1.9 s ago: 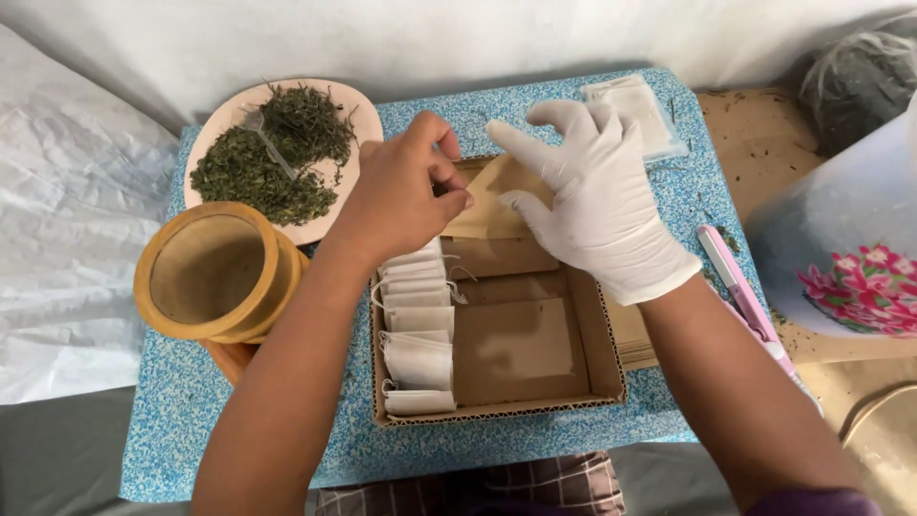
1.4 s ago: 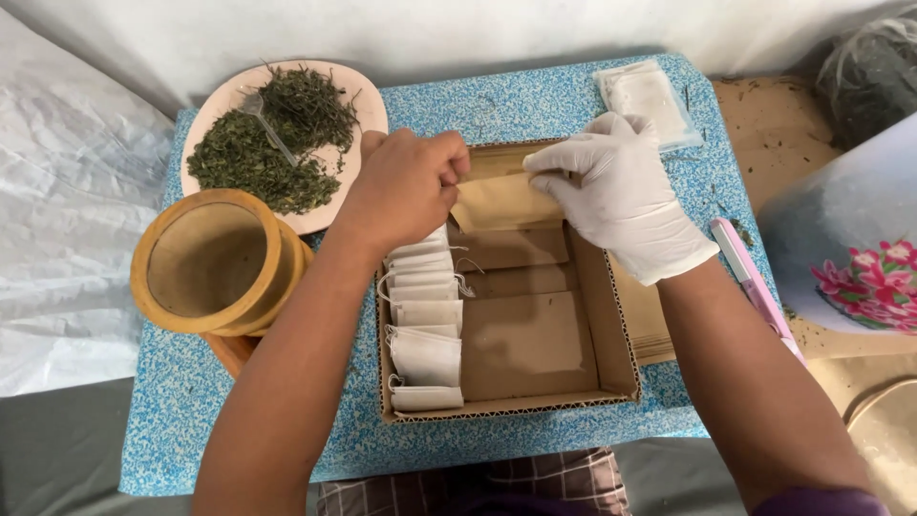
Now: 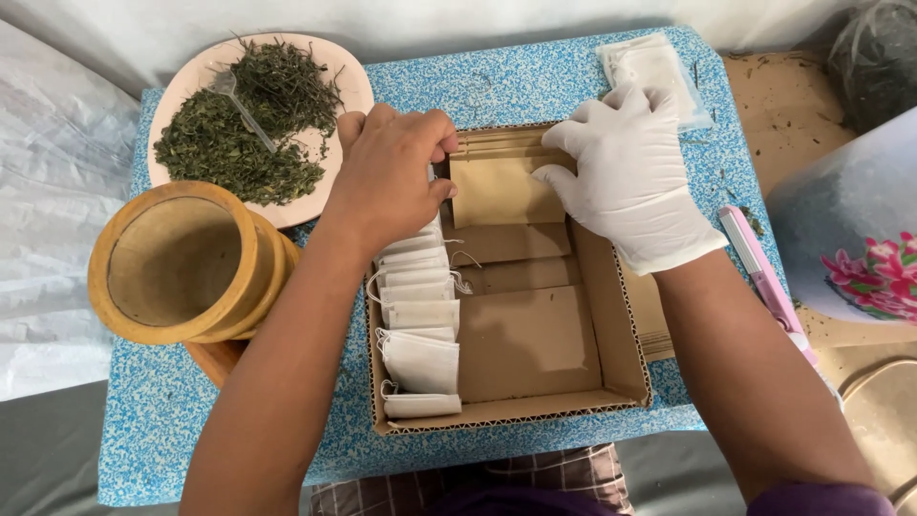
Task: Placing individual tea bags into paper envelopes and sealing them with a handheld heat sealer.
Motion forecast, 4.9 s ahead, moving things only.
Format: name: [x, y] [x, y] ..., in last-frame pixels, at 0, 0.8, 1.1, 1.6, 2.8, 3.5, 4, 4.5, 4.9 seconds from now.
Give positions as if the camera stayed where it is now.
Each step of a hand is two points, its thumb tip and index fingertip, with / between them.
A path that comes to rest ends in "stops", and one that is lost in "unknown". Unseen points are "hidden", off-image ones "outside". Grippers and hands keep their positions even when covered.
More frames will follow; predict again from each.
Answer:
left hand: [452, 189]/[448, 158] [487, 234]/[477, 204] [515, 218]/[487, 140] [513, 256]/[469, 160] [409, 273]/[411, 267] [406, 281]/[405, 270] [411, 278]/[411, 267] [409, 280]/[404, 281] [398, 262]/[391, 270]
right hand: [540, 169]/[552, 146] [530, 220]/[540, 181] [528, 228]/[528, 158] [512, 243]/[504, 174] [469, 283]/[422, 192] [471, 288]/[425, 215] [468, 281]/[418, 216] [469, 281]/[417, 217] [462, 289]/[413, 220]

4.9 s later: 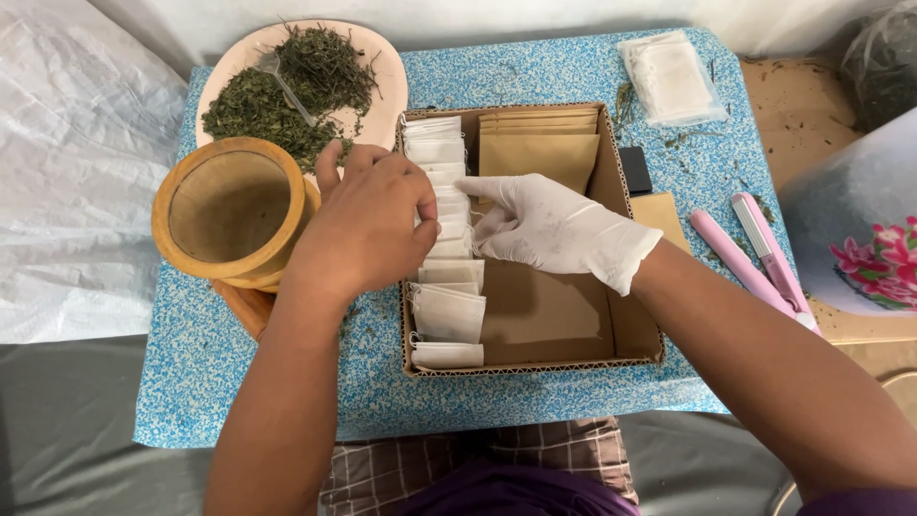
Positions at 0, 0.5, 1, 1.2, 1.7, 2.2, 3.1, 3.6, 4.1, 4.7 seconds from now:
white tea bag: [453, 218] [450, 228] [449, 213] [455, 191] [510, 193] [536, 189] [528, 177] stops
left hand: [431, 225]/[424, 233] [427, 218]/[432, 213] [431, 191]/[444, 193] [439, 162]/[447, 168] [501, 183]/[503, 151] [502, 174]/[510, 163] [516, 175]/[513, 150] [672, 236]/[644, 100] [795, 286]/[796, 169] [822, 316]/[782, 226]
right hand: [490, 252]/[446, 189] [475, 258]/[445, 201] [458, 272]/[461, 244] [458, 229]/[469, 219] [528, 178]/[520, 179] [558, 177]/[557, 168] [552, 153]/[548, 136] [617, 190]/[632, 123] [739, 222]/[784, 195] [730, 285]/[768, 240]

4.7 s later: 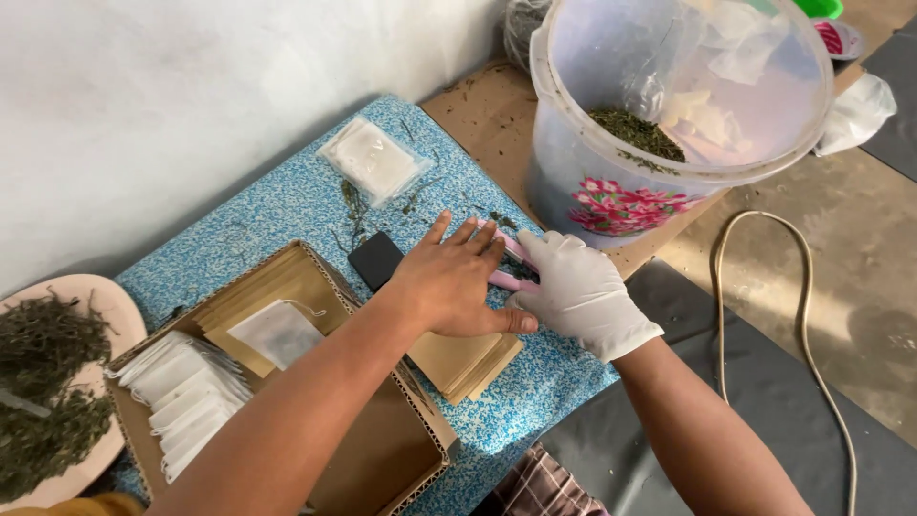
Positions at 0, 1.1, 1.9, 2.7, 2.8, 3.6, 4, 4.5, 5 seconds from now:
white tea bag: [279, 334] [279, 334] [283, 344] [248, 346] [243, 352] [218, 329] [221, 332] [224, 337] [233, 324]
pink handheld heat sealer: [513, 265] [209, 310] [227, 328] [193, 326] [193, 328] [176, 304] [180, 310] [190, 318] [189, 317]
left hand: [548, 322]/[503, 243] [234, 369]/[200, 342] [250, 346]/[235, 327] [213, 343]/[193, 321] [207, 348]/[180, 327] [182, 321]/[136, 309] [173, 324]/[121, 315] [177, 335]/[131, 324] [205, 332]/[151, 308]
right hand: [518, 297]/[523, 240] [280, 306]/[235, 261] [286, 317]/[239, 279] [251, 318]/[223, 283] [252, 313]/[222, 280] [241, 292]/[199, 262] [242, 298]/[209, 269] [244, 302]/[218, 282] [244, 302]/[218, 279]

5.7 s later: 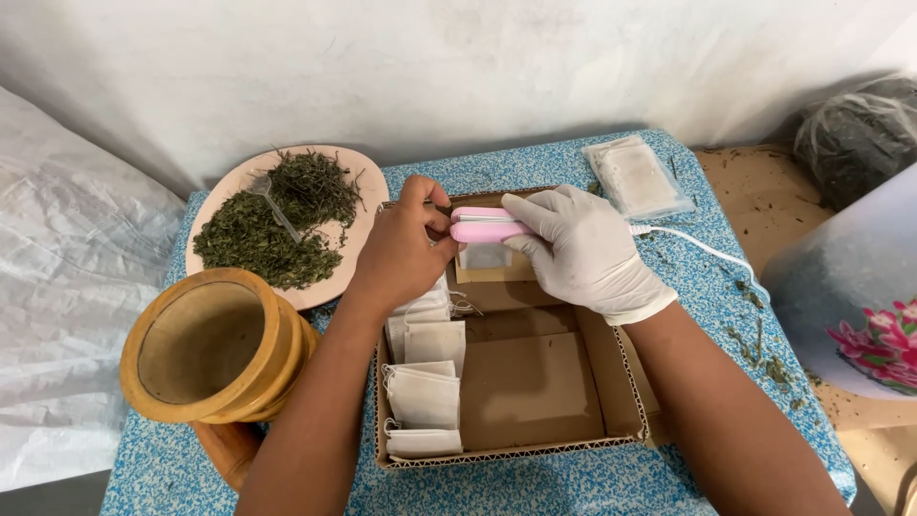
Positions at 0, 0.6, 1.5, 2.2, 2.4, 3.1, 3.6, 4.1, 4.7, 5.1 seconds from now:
left hand: [460, 242]/[443, 206] [460, 242]/[439, 208] [486, 252]/[470, 213] [489, 256]/[468, 234] [491, 256]/[469, 232] [489, 253]/[469, 240] stops
right hand: [506, 238]/[499, 207] [505, 239]/[497, 209] [507, 243]/[494, 206] [503, 251]/[514, 221] [502, 250]/[514, 226] [505, 253]/[510, 222] [512, 248]/[509, 221] [506, 244]/[514, 225] [509, 241]/[515, 224] [500, 258]/[510, 222]

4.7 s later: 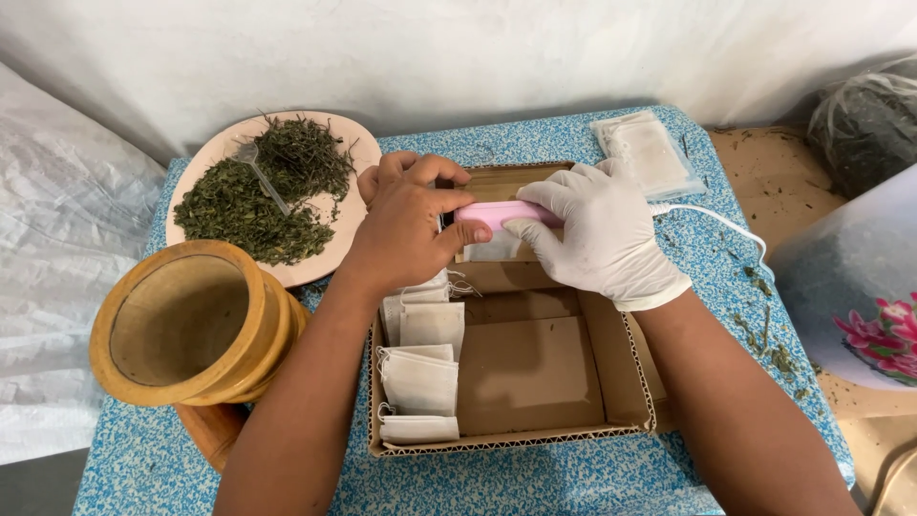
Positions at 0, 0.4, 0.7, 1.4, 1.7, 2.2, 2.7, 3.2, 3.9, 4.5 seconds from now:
right hand: [514, 218]/[521, 200] [503, 237]/[516, 198] [513, 231]/[521, 203] [509, 230]/[524, 208] [505, 229]/[527, 214] stops

